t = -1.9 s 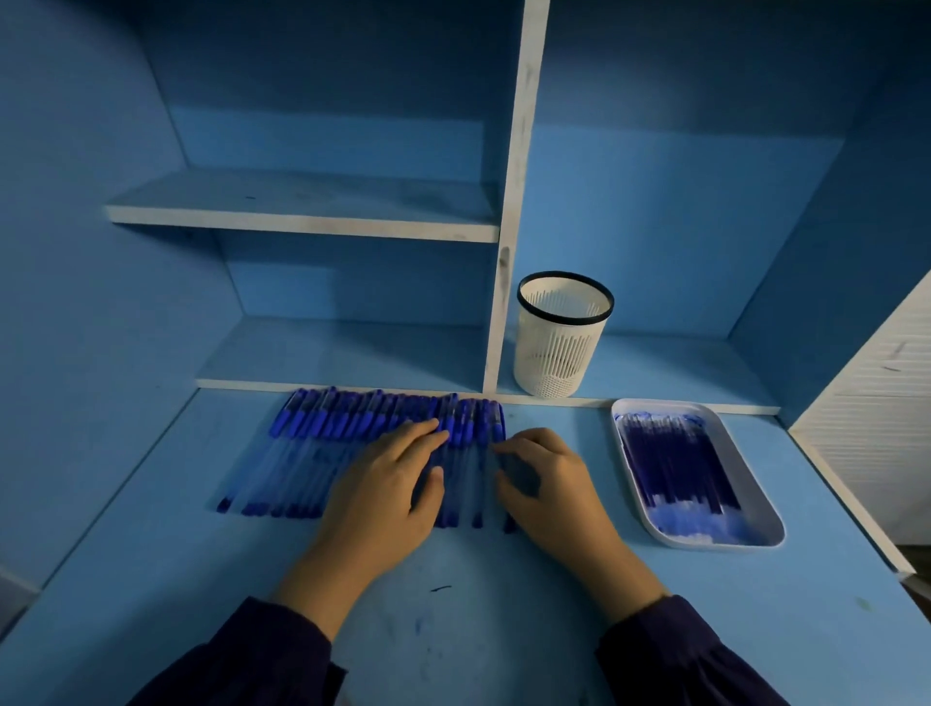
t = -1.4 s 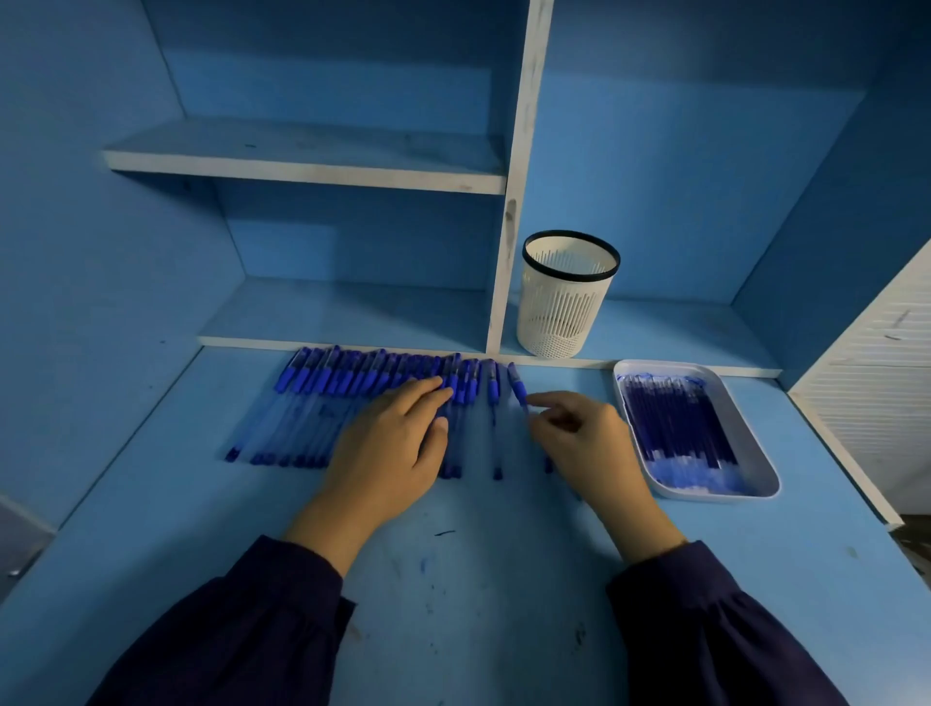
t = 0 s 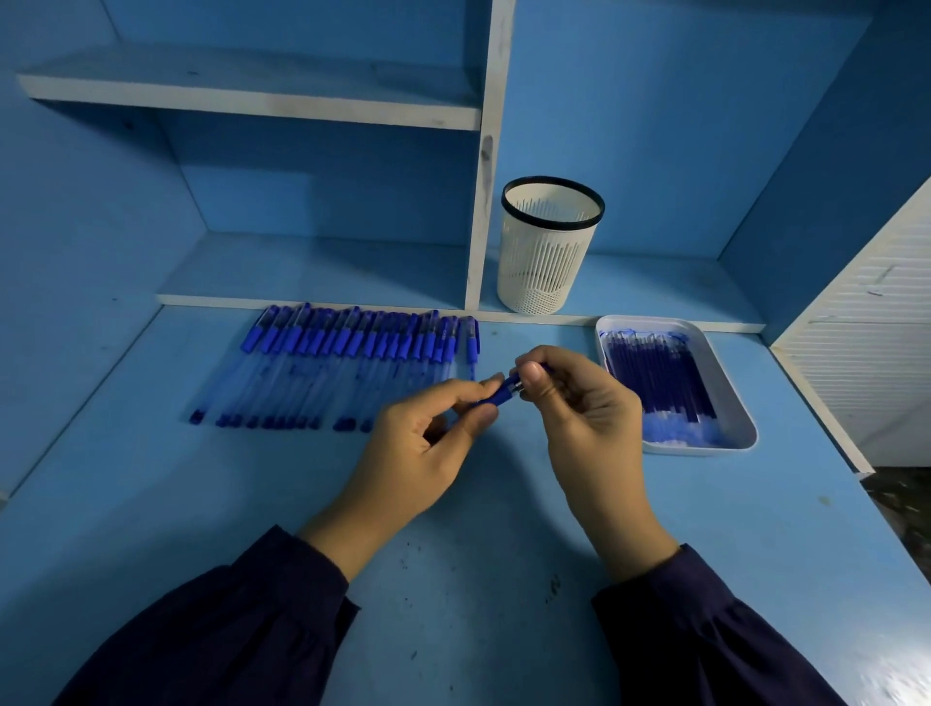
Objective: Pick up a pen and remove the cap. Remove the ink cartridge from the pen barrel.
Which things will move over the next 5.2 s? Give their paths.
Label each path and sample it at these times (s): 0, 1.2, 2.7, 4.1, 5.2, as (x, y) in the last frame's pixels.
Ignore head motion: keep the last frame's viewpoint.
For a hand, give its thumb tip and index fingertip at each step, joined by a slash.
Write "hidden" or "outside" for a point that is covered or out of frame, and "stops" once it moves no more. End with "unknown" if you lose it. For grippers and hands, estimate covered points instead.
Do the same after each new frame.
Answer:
blue ballpoint pen: (474, 405) (444, 389) (456, 404) (443, 390) (464, 401)
clear pen cap with blue clip: (514, 383) (500, 396) hidden (509, 402) (509, 402)
small silver pen tip cone: hidden (493, 366) (502, 395) hidden (507, 447)
nearly empty ink cartridge: hidden hidden hidden (491, 373) (560, 359)
left hand: (492, 411)/(502, 383) (455, 392)/(463, 363) (468, 407)/(483, 381) (451, 390)/(465, 365) (472, 405)/(479, 377)
right hand: (525, 368)/(519, 367) (519, 382)/(518, 384) (508, 393)/(510, 386) (506, 446)/(504, 446) (586, 355)/(606, 324)

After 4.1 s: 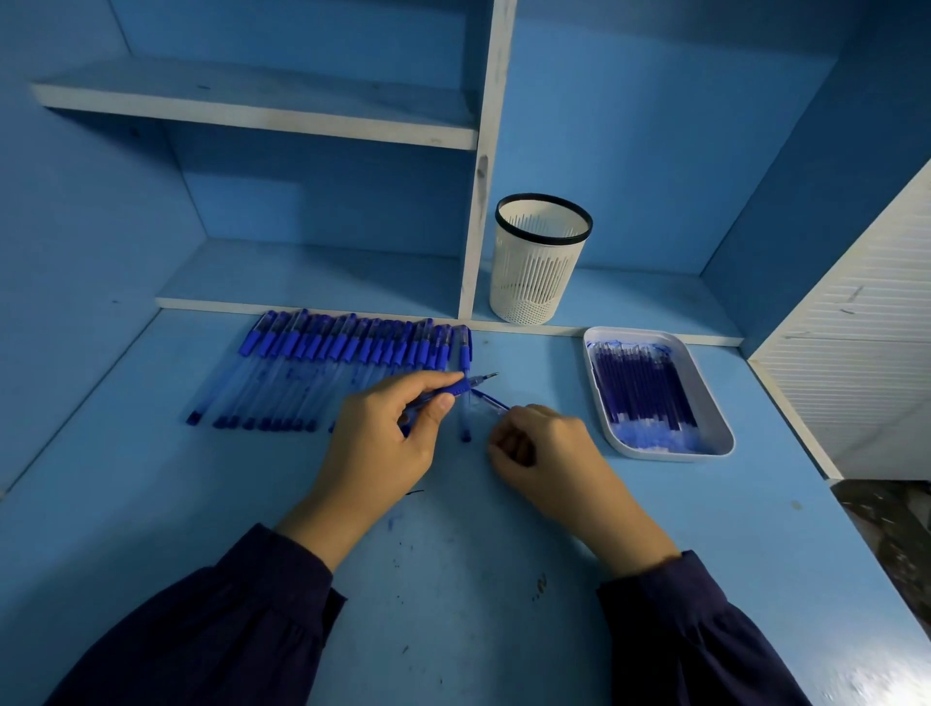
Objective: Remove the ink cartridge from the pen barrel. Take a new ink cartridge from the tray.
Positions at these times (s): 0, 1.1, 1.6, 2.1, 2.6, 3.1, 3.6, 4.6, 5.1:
blue ballpoint pen: (436, 395) (457, 405) (468, 408) (452, 380) (505, 386) (531, 383) stops
nearly empty ink cartridge: (483, 378) (552, 368) (601, 344) (538, 381) (545, 376) stops
full blue ink cartridge: hidden hidden hidden hidden hidden hidden (627, 402) (607, 348) (610, 345)
left hand: (445, 394)/(459, 370) (465, 409)/(471, 383) (472, 408)/(485, 389) (454, 379)/(463, 350) (504, 387)/(519, 361) (532, 381)/(551, 356) (532, 386)/(549, 365) (534, 382)/(547, 360) (527, 382)/(543, 358)
right hand: (497, 450)/(494, 450) (574, 362)/(592, 334) (618, 331)/(620, 313) (542, 364)/(530, 359) (654, 375)/(651, 374) (673, 402)/(660, 389) (633, 400)/(629, 386) (609, 342)/(603, 339) (617, 339)/(617, 336)

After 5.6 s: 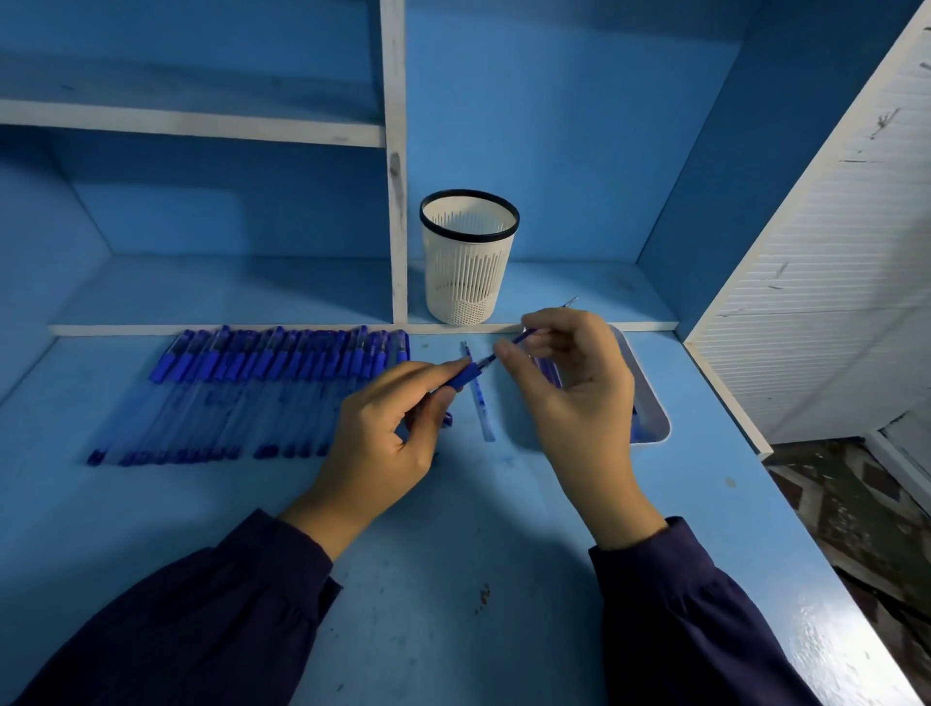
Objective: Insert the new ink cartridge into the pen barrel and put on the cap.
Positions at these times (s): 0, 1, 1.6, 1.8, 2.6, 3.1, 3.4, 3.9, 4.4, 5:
blue ballpoint pen: (445, 386) (361, 408) (370, 419) (379, 423) (386, 431) (385, 431) (388, 433) (365, 401) (365, 407) (386, 423)
clear pen cap with blue clip: (447, 419) (447, 419) (447, 419) (447, 419) (447, 419) (447, 419) (447, 419) (420, 410) (438, 407) (427, 409)
small silver pen tip cone: hidden (429, 443) (446, 391) (431, 405) (434, 420) (437, 417) (434, 421) (416, 380) (412, 386) hidden
full blue ink cartridge: (509, 345) (413, 383) (428, 397) hidden hidden hidden hidden hidden hidden hidden
left hand: (444, 385)/(460, 355) (364, 411)/(378, 378) (375, 415)/(395, 388) (382, 421)/(401, 395) (390, 429)/(410, 402) (388, 429)/(406, 401) (389, 429)/(407, 404) (368, 401)/(383, 374) (366, 407)/(382, 382) (386, 423)/(400, 404)
right hand: (504, 346)/(522, 326) (438, 450)/(433, 436) (461, 401)/(455, 388) (452, 414)/(444, 401) (442, 415)/(442, 420) (437, 429)/(437, 417) (441, 426)/(440, 414) (442, 417)/(443, 391) (468, 397)/(447, 393) (446, 400)/(442, 394)

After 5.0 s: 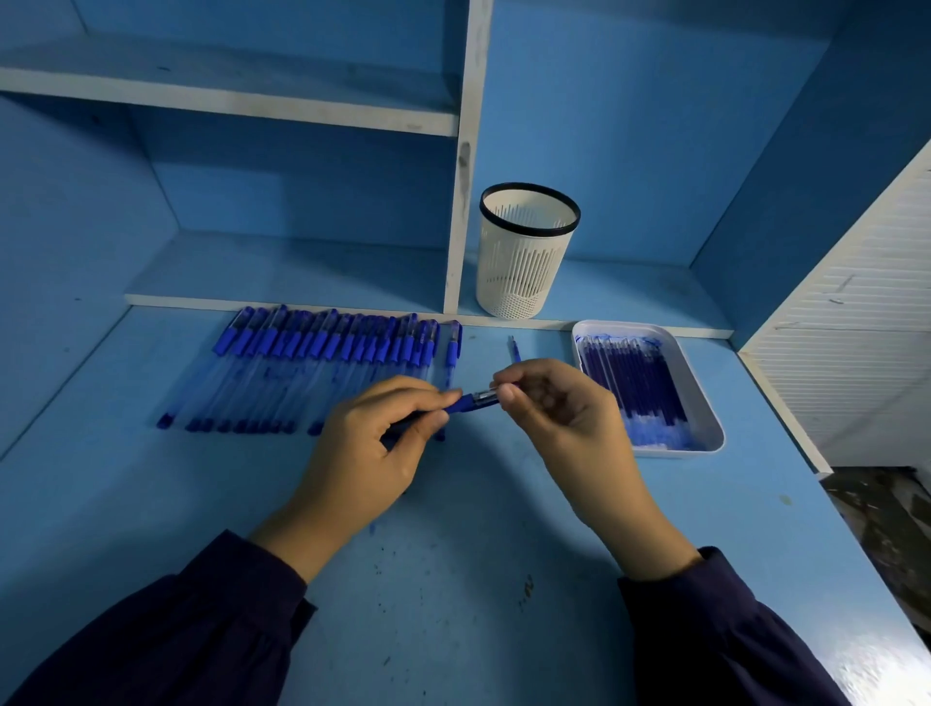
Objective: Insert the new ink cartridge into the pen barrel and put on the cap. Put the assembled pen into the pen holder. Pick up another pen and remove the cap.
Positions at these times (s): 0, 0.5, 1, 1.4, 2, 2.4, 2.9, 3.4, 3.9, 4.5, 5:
blue ballpoint pen: (441, 409) (436, 413) (467, 370) (619, 144) (543, 226) stops
clear pen cap with blue clip: (484, 399) (479, 402) (534, 344) (695, 108) (549, 220) stops
blue ballpoint pen: (449, 374) (449, 374) (449, 374) (449, 374) (449, 374) (449, 374) (469, 380) (438, 386) (438, 378) (474, 422) (474, 423)
clear pen cap with blue clip: (455, 335) (455, 335) (455, 335) (455, 335) (455, 335) (455, 335) (458, 337) (414, 309) (464, 328) (496, 398) (501, 390)
left hand: (438, 410)/(454, 392) (439, 410)/(449, 395) (443, 378)/(454, 337) (396, 351)/(410, 318) (404, 367)/(408, 336) (397, 382)/(404, 351) (399, 384)/(403, 341) (430, 353)/(409, 303) (448, 377)/(446, 342) (486, 419)/(495, 385) (470, 422)/(491, 381)
right hand: (500, 392)/(497, 385) (493, 393)/(488, 391) (533, 350)/(538, 320) (688, 120)/(705, 108) (539, 264)/(553, 245) (436, 394)/(436, 358) (481, 406)/(467, 388) (459, 424)/(455, 405) (500, 380)/(495, 361) (507, 381)/(518, 390) (516, 369)/(524, 377)

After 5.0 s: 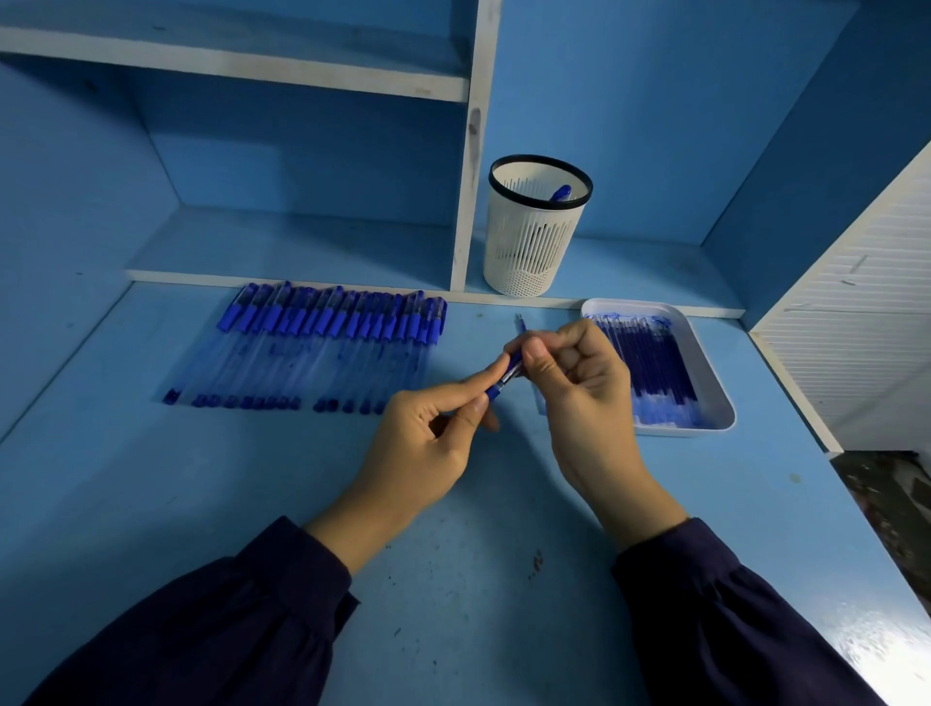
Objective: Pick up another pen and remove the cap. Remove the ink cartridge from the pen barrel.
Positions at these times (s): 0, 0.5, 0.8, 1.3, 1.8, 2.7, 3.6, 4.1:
blue ballpoint pen: (486, 397) (450, 361) (428, 344) (437, 370) (440, 379) (441, 382) (424, 368) (421, 368)
clear pen cap with blue clip: (512, 365) (531, 334) (471, 383) (468, 397) stops
small silver pen tip cone: hidden (473, 325) (459, 313) (480, 356) (484, 371) (483, 376) (513, 365) (467, 427)
left hand: (479, 399)/(501, 357) (459, 362)/(455, 358) (442, 342)/(433, 334) (457, 372)/(456, 366) (457, 378)/(457, 368) (459, 381)/(459, 372) (447, 363)/(444, 363) (438, 364)/(439, 362)
right hand: (526, 345)/(535, 353) (555, 329)/(554, 332) (481, 385)/(487, 381) (504, 340)/(488, 360) (485, 385)/(482, 364) (487, 383)/(492, 363) (517, 369)/(517, 363) (469, 436)/(468, 424)

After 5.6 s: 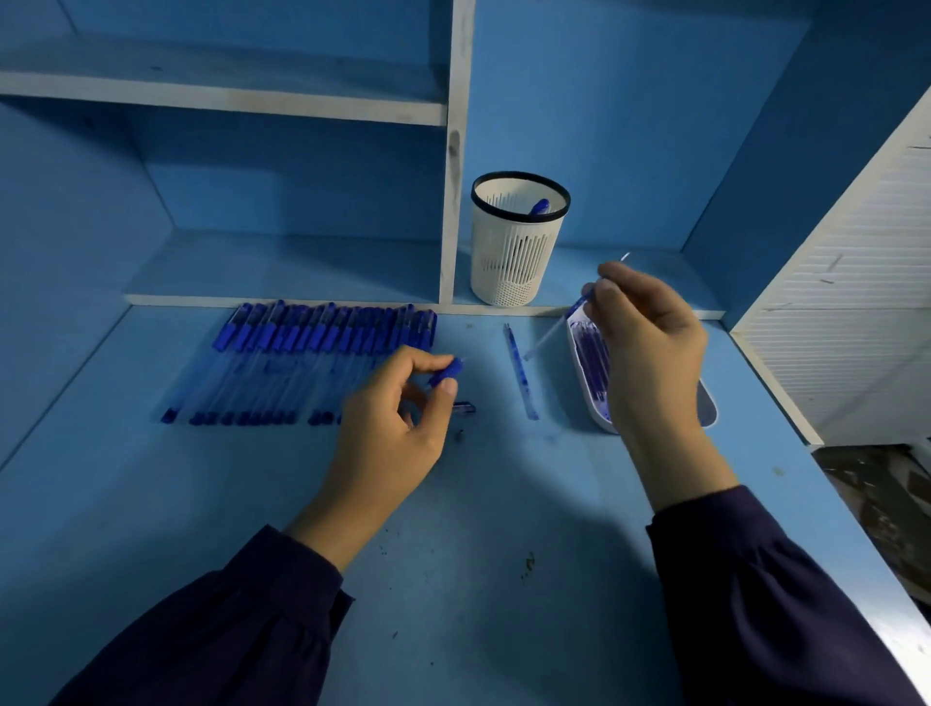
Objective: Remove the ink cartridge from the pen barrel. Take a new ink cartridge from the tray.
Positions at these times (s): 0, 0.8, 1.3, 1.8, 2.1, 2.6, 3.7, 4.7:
blue ballpoint pen: (432, 383) (447, 362) (488, 363) (486, 361) (486, 360) (487, 362) (455, 366) (411, 381)
small silver pen tip cone: (460, 435) (460, 435) (460, 435) (460, 435) (460, 435) (460, 435) (460, 435) (480, 383)
nearly empty ink cartridge: (576, 307) (531, 359) stops
full blue ink cartridge: hidden hidden hidden (619, 368) (604, 331) (572, 325) (514, 338) (461, 368)
left hand: (447, 381)/(449, 370) (450, 370)/(457, 344) (494, 365)/(504, 343) (492, 366)/(503, 342) (494, 365)/(503, 338) (492, 367)/(501, 342) (462, 368)/(470, 340) (416, 384)/(428, 360)
right hand: (601, 292)/(601, 275) (577, 316)/(561, 313) (630, 363)/(613, 358) (642, 366)/(614, 357) (605, 333)/(592, 320) (580, 321)/(582, 311) (543, 333)/(531, 314) (486, 391)/(483, 381)

